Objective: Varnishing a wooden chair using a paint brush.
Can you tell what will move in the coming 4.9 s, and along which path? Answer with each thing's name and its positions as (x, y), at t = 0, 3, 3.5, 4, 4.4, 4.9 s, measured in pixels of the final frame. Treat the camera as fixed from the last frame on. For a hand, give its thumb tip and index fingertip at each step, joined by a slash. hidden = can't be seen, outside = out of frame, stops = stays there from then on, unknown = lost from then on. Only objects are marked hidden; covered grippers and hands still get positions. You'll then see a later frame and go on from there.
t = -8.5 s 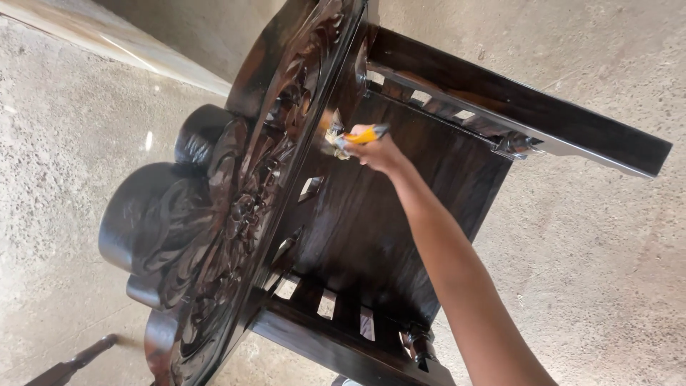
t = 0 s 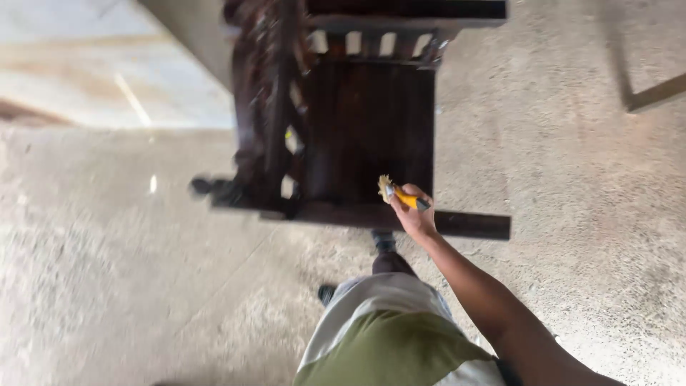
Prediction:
paint brush with yellow and black handle: (403, 196) (230, 211) (205, 176) (199, 155) (245, 128) (286, 148)
right hand: (393, 194)/(400, 198) (219, 207)/(228, 204) (196, 168)/(207, 171) (198, 142)/(199, 147) (245, 116)/(248, 117) (288, 143)/(290, 145)

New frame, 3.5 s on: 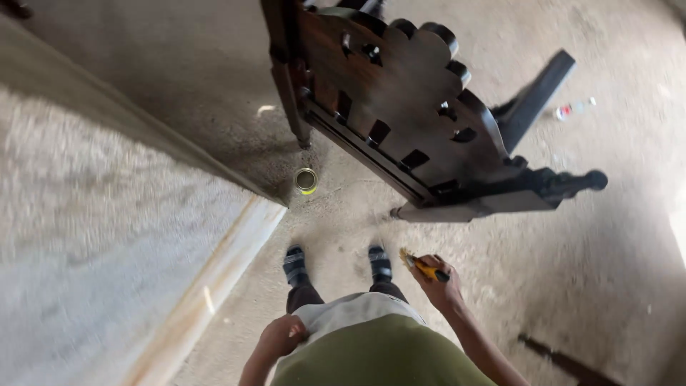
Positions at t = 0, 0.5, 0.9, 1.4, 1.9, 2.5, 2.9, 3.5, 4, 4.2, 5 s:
paint brush with yellow and black handle: (424, 268) (383, 263) (354, 216) (376, 198) (382, 198) (402, 215) (379, 197) (408, 220) (379, 193) (414, 223) (404, 215)
left hand: (304, 336)/(301, 336) (274, 305)/(274, 298) (304, 192)/(299, 181) (308, 173)/(304, 167) (309, 175)/(306, 170) (311, 173)/(309, 169) (315, 173)/(314, 171) stops
right hand: (414, 270)/(419, 264) (373, 257)/(374, 259) (346, 210)/(346, 208) (374, 193)/(377, 193) (385, 192)/(387, 194) (404, 209)/(405, 211) (382, 190)/(384, 194) (410, 210)/(410, 214) (379, 189)/(381, 190) (413, 213)/(413, 215) (404, 207)/(405, 209)

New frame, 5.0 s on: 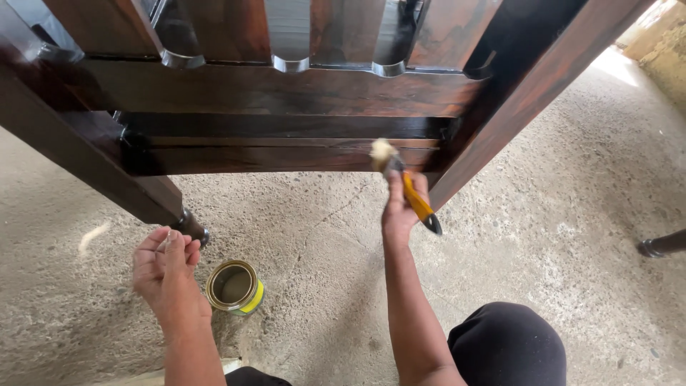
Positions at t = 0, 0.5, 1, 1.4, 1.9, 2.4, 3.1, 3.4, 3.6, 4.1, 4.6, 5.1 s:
paint brush with yellow and black handle: (406, 186) (275, 212) (216, 191) (192, 208) (181, 188) (182, 201) (319, 204) (215, 181) (284, 177) (308, 190) (374, 185) (269, 178)
left hand: (176, 232)/(170, 231) (169, 240)/(159, 237) (148, 242)/(139, 236) (146, 243)/(138, 237) (141, 244)/(135, 238) (137, 243)/(133, 237) (141, 240)/(135, 239) (159, 238)/(151, 242) (164, 235)/(157, 237) (147, 239)/(155, 242) (144, 242)/(145, 252) (155, 239)/(164, 239)
right hand: (393, 173)/(397, 178) (263, 199)/(273, 196) (196, 182)/(207, 178) (176, 204)/(189, 204) (159, 180)/(170, 178) (163, 195)/(175, 193) (305, 186)/(311, 190) (208, 175)/(219, 173) (266, 172)/(274, 176) (299, 174)/(311, 178) (356, 172)/(361, 179) (256, 170)/(267, 175)

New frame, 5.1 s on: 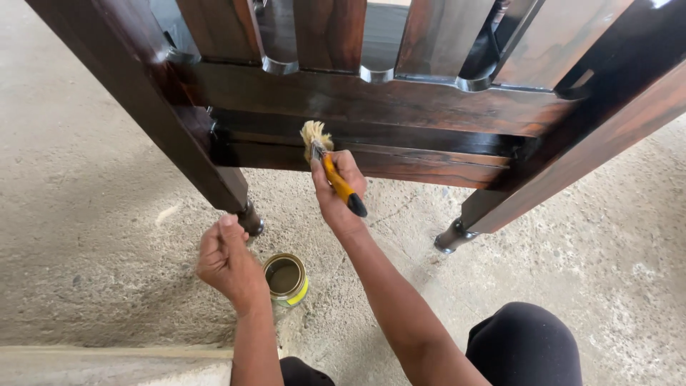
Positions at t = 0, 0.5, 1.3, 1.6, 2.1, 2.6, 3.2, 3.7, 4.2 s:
paint brush with yellow and black handle: (332, 169) (392, 183) (315, 200) (281, 197) (280, 189) (290, 200) (282, 203) (279, 202) (274, 185)
left hand: (229, 220)/(235, 220) (197, 233)/(228, 247) (201, 235)/(177, 235) (208, 232)/(185, 230) (206, 230)/(189, 226) (209, 230)/(193, 227) (205, 232)/(197, 225) (206, 232)/(212, 230) (207, 228)/(216, 226)
right hand: (320, 161)/(331, 166) (380, 163)/(388, 175) (299, 191)/(303, 194) (273, 185)/(267, 187) (264, 182)/(266, 184) (276, 194)/(279, 195) (267, 196)/(270, 201) (264, 194)/(263, 196) (260, 180)/(259, 180)

